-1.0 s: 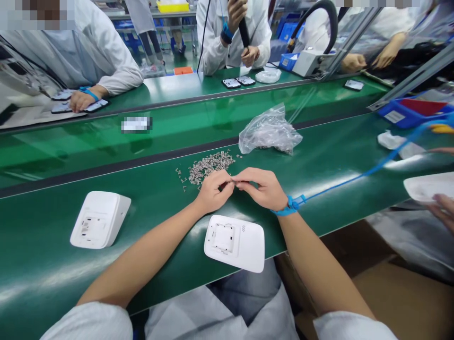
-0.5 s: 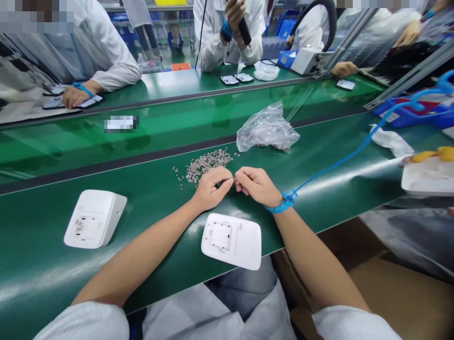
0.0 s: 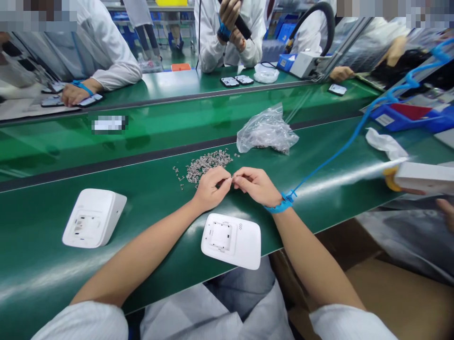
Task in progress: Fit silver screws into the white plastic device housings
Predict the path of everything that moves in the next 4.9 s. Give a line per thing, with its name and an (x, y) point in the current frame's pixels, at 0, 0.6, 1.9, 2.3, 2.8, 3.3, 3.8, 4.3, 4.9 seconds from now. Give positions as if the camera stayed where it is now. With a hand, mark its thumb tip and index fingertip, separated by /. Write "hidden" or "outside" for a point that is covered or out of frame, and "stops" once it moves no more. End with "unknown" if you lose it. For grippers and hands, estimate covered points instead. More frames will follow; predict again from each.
left hand: (231, 178)/(229, 186) (226, 177)/(229, 180) (230, 177)/(226, 186) (234, 187)/(224, 192) (228, 175)/(225, 185) (239, 188)/(228, 196) (232, 183)/(226, 187) (233, 180)/(225, 187) (234, 175)/(229, 183)
right hand: (232, 177)/(232, 184) (231, 172)/(226, 174) (237, 182)/(230, 184) (233, 177)/(229, 175) (239, 177)/(230, 178) (235, 181)/(230, 177) (238, 177)/(235, 185) (235, 178)/(230, 174) (237, 171)/(230, 177)

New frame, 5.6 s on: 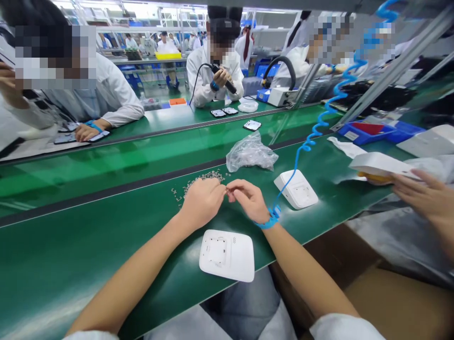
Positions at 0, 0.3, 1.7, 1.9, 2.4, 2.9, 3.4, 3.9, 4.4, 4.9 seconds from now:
small silver screw: (226, 190) (230, 194) (225, 196) (226, 192) (234, 201) (226, 198) (231, 208) (248, 248) (245, 257) (257, 273)
left hand: (224, 190)/(223, 197) (226, 196)/(221, 206) (226, 194)/(220, 201) (226, 192)/(221, 200) (232, 201)/(227, 206) (226, 199)/(222, 207) (230, 206)/(233, 218) (240, 252)/(246, 263) (243, 246)/(244, 259) (249, 268)/(258, 282)
right hand: (233, 191)/(228, 189) (232, 192)/(231, 194) (229, 205)/(222, 207) (230, 200)/(227, 197) (234, 201)/(235, 205) (233, 201)/(229, 207) (237, 210)/(231, 202) (251, 238)/(249, 249) (252, 276)/(245, 273) (263, 279)/(263, 289)

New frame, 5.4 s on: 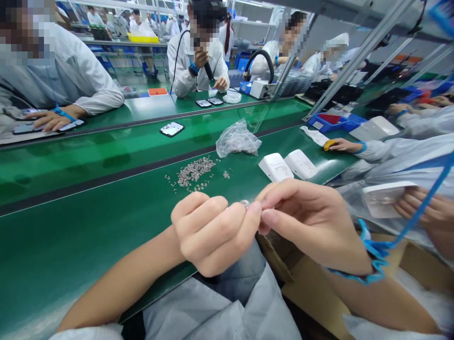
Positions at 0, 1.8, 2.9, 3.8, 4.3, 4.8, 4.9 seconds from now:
small silver screw: (258, 206) (251, 204) hidden (229, 252) (219, 212) (215, 218) (214, 218)
left hand: (259, 217)/(255, 223) (262, 203)/(239, 220) unknown
right hand: (261, 212)/(266, 213) (254, 216)/(258, 207) (240, 325)/(235, 327) (237, 252)/(231, 253) (225, 210)/(221, 216) (218, 216)/(217, 220) (218, 216)/(217, 220)

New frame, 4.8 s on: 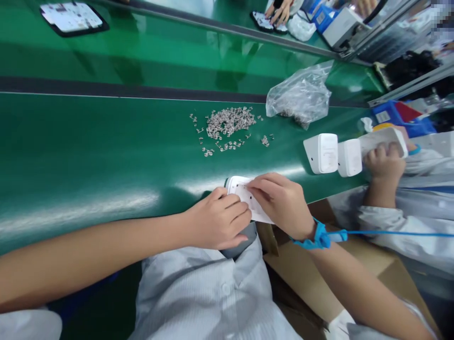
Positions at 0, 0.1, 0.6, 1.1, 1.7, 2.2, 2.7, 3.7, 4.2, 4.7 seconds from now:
white plastic device housing: (247, 198) (247, 199) (250, 201) (251, 199) (249, 198) (250, 199) (252, 199) (240, 205) (48, 192) (6, 191)
white plastic device housing: (321, 153) (321, 153) (321, 153) (321, 153) (321, 153) (321, 153) (321, 153) (318, 151) (289, 174) (235, 189)
left hand: (246, 235)/(244, 215) (247, 235)/(244, 217) (241, 204)/(242, 195) (240, 199)/(243, 191) (240, 198)/(243, 193) (241, 187)/(239, 183) (243, 182)/(236, 187) (236, 244)/(234, 221) (81, 219)/(67, 208) (235, 205)/(235, 194)
right hand: (251, 186)/(247, 189) (251, 185)/(246, 189) (257, 187)/(249, 190) (258, 189)/(248, 193) (251, 194)/(247, 201) (253, 186)/(250, 180) (254, 184)/(250, 182) (306, 162)/(314, 159) (264, 192)/(269, 184) (272, 133)/(271, 134)

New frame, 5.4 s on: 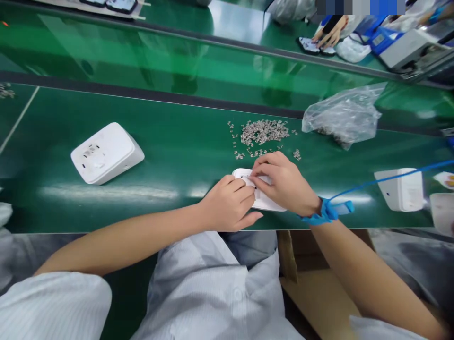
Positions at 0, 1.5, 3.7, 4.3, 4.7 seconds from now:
white plastic device housing: (257, 190) (254, 189) (133, 170) (34, 135) (34, 135)
left hand: (261, 217)/(251, 200) (261, 211)/(251, 201) (126, 188)/(131, 181) (182, 113)/(176, 106) (194, 117)/(191, 120)

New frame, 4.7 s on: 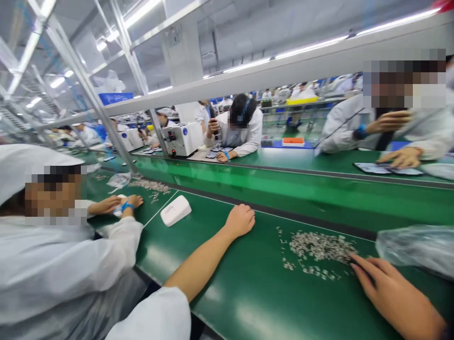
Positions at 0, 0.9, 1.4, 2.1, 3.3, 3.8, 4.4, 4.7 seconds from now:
small silver screw: hidden hidden hidden (340, 283) (332, 275) (331, 275) (358, 286) hidden
left hand: (253, 216)/(251, 217) (255, 211)/(251, 210) (255, 211)/(251, 209) (329, 280)/(341, 284) (324, 269)/(326, 275) (326, 276)/(324, 282) (328, 282)/(322, 285) (330, 288)/(332, 285)

